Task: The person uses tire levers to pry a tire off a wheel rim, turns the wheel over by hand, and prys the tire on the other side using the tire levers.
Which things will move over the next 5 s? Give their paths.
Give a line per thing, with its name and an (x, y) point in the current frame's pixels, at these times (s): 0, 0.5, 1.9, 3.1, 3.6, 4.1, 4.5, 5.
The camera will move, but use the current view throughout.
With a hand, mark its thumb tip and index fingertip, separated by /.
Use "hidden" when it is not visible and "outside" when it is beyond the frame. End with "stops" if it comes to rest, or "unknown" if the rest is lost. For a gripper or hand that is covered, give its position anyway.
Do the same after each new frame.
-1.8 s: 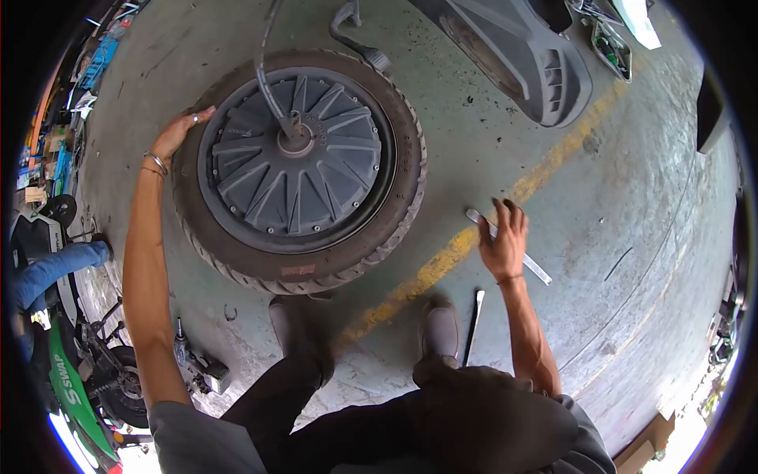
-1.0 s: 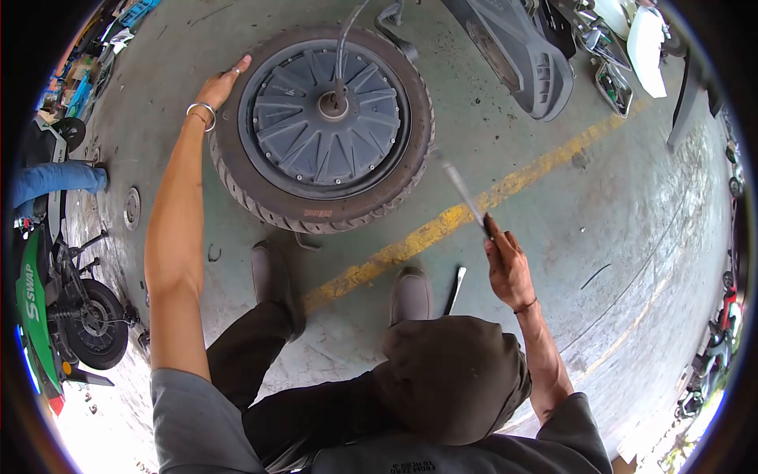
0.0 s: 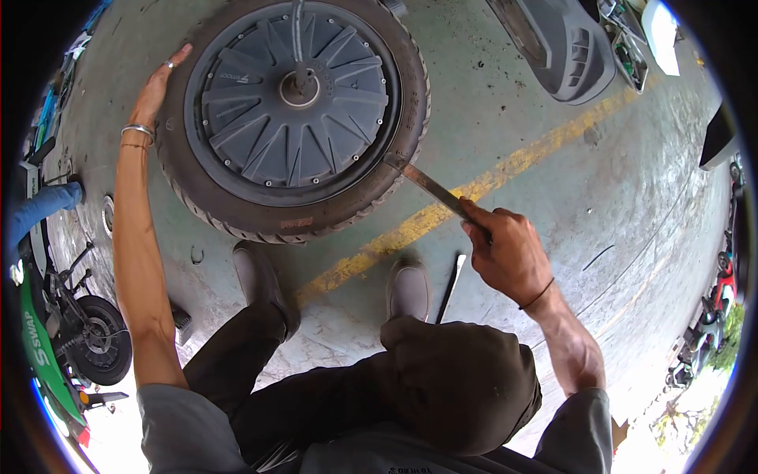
hub motor wheel with black tire: (295, 109) (292, 112) (290, 105) (297, 91) (300, 91) (295, 87) (295, 99) (289, 116)
wide flat steel tire lever: (456, 206) (460, 196) (428, 207) (449, 211) (521, 263) (434, 218) (444, 209) (433, 212)
left hand: (175, 55)/(189, 46) (166, 59)/(183, 49) (188, 32)/(170, 50) (207, 21)/(197, 26) (212, 19)/(208, 18) (203, 26)/(216, 16) (194, 37)/(209, 29) (185, 37)/(198, 31)
right hand: (475, 226)/(468, 199) (480, 209)/(470, 185) (448, 230)/(446, 207) (457, 232)/(470, 233) (514, 272)/(516, 279) (444, 255)/(448, 229) (457, 232)/(451, 208) (448, 227)/(443, 199)

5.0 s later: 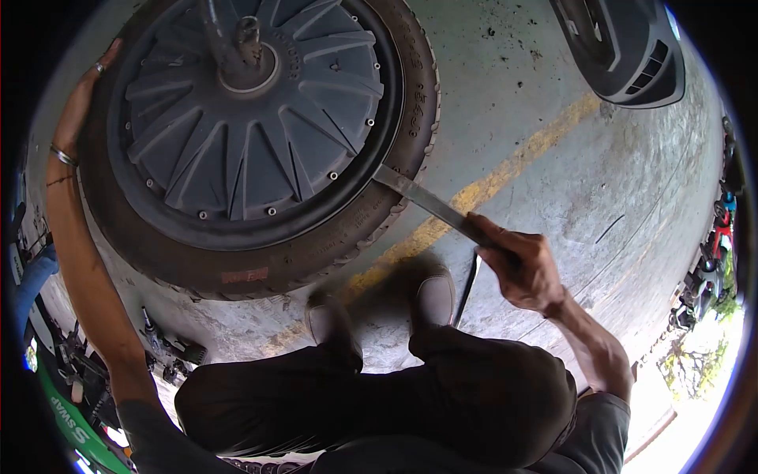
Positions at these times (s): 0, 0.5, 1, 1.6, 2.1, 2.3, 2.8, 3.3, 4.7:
hub motor wheel with black tire: (253, 116) (252, 115) (255, 103) (252, 104) (253, 100) (251, 105) (250, 106) (248, 115) (238, 121)
wide flat steel tire lever: (456, 220) (437, 228) (426, 217) (428, 217) stops
thin round-shaft tire lever: (467, 290) (467, 290) (467, 290) hidden hidden hidden (534, 271) (453, 192) (449, 232)
left hand: (99, 62)/(117, 46) (95, 62)/(111, 45) (98, 58)/(115, 37) (97, 64)/(94, 73) (91, 79)/(84, 84) (90, 82)/(80, 90) (90, 83)/(81, 91) (89, 86)/(78, 100) (85, 90)/(77, 106)
right hand: (486, 253)/(478, 218) (458, 259)/(454, 224) (438, 223)/(433, 219) (436, 237)/(441, 222) (485, 291)/(494, 280) (470, 308)/(475, 299) (538, 277)/(526, 267) (471, 191)/(473, 206) (466, 243)/(471, 233)

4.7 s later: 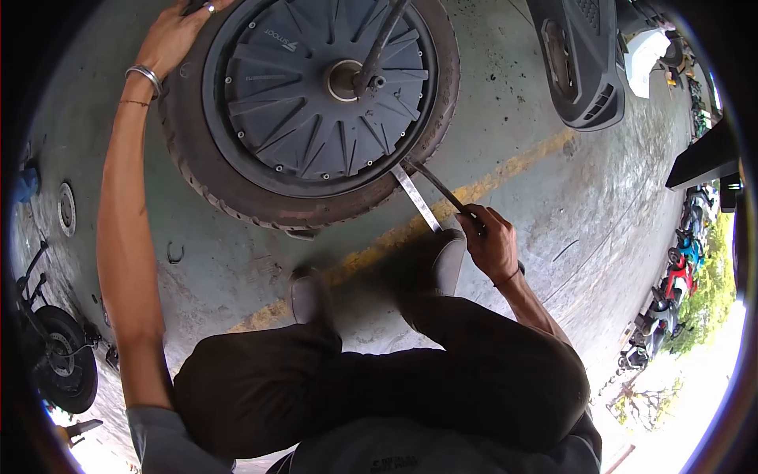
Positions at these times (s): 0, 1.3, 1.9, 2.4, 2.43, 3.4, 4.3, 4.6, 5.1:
wide flat steel tire lever: (425, 212) (425, 212) (425, 212) (416, 227) (412, 231) (467, 166) (462, 153) (469, 160) (493, 178)
thin round-shaft tire lever: (456, 203) (439, 189) stops
left hand: outside/(180, 8) (198, 3)/outside outside (205, 8)/outside (205, 9)/outside (189, 13)/(193, 2) outside/(196, 2) outside outside/(184, 10)
right hand: (464, 216)/(467, 211) (441, 196)/(443, 196) (441, 202)/(443, 196) (405, 229)/(413, 221) (405, 233)/(410, 229) (469, 164)/(474, 169) (458, 147)/(466, 150) (467, 159)/(473, 163) (475, 168)/(484, 185)

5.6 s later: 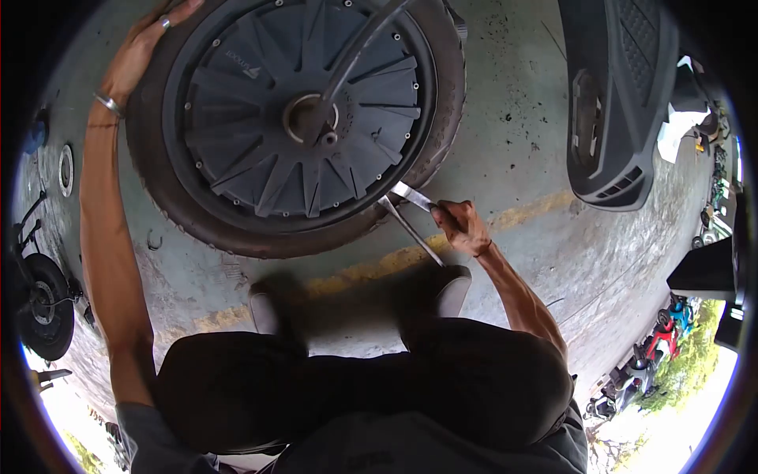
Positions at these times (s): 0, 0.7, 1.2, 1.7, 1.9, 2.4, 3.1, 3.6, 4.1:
wide flat steel tire lever: (443, 213) (470, 242) (414, 268) (395, 257) (400, 258) (404, 286) (394, 259) (398, 283) (384, 277)
left hand: (166, 16)/outside outside/(173, 3) (189, 18)/(195, 1) (165, 22)/(190, 3) (164, 19)/(193, 3) (176, 4)/outside unknown
right hand: (435, 213)/(443, 222) (435, 218)/(457, 245) (395, 255)/(404, 279) (383, 244)/(385, 259) (386, 249)/(386, 267) (389, 258)/(394, 292) (379, 241)/(382, 262) (381, 246)/(385, 281) (379, 257)/(378, 288)

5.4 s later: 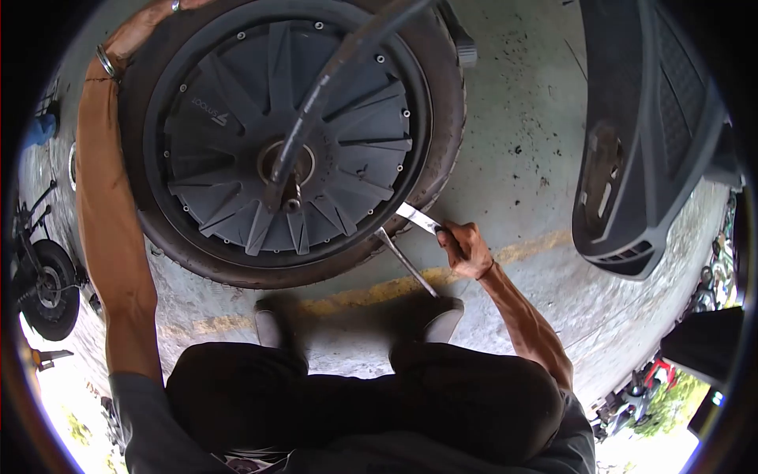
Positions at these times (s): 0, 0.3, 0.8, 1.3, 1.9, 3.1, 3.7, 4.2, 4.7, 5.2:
hub motor wheel with black tire: (288, 142) (281, 144) (276, 150) (289, 137) (237, 146) (288, 129) (260, 145) (262, 145) (277, 140) (289, 135)
wide flat steel tire lever: (448, 235) (455, 242) (480, 262) (477, 224) (487, 240) (478, 194) (502, 225) (460, 244) (459, 239) (457, 234)
left hand: (183, 5)/outside outside outside outside outside outside outside outside unknown
right hand: (442, 234)/(446, 241) (442, 240)/(448, 252) (445, 252)/(465, 280) (463, 222)/(470, 231) (461, 229)/(471, 245) (470, 183)/(476, 191) (473, 221)/(488, 248) (440, 237)/(452, 251) unknown

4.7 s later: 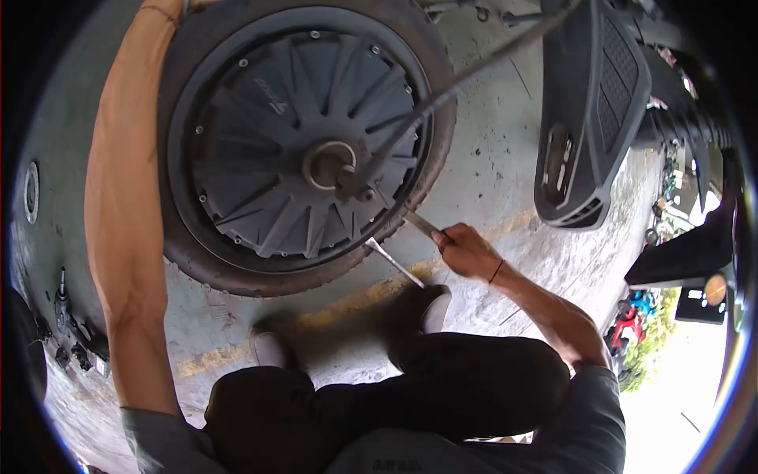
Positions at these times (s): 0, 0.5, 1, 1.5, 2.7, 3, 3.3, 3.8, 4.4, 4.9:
wide flat steel tire lever: (438, 233) (433, 230) (467, 246) (456, 224) (483, 228) stops

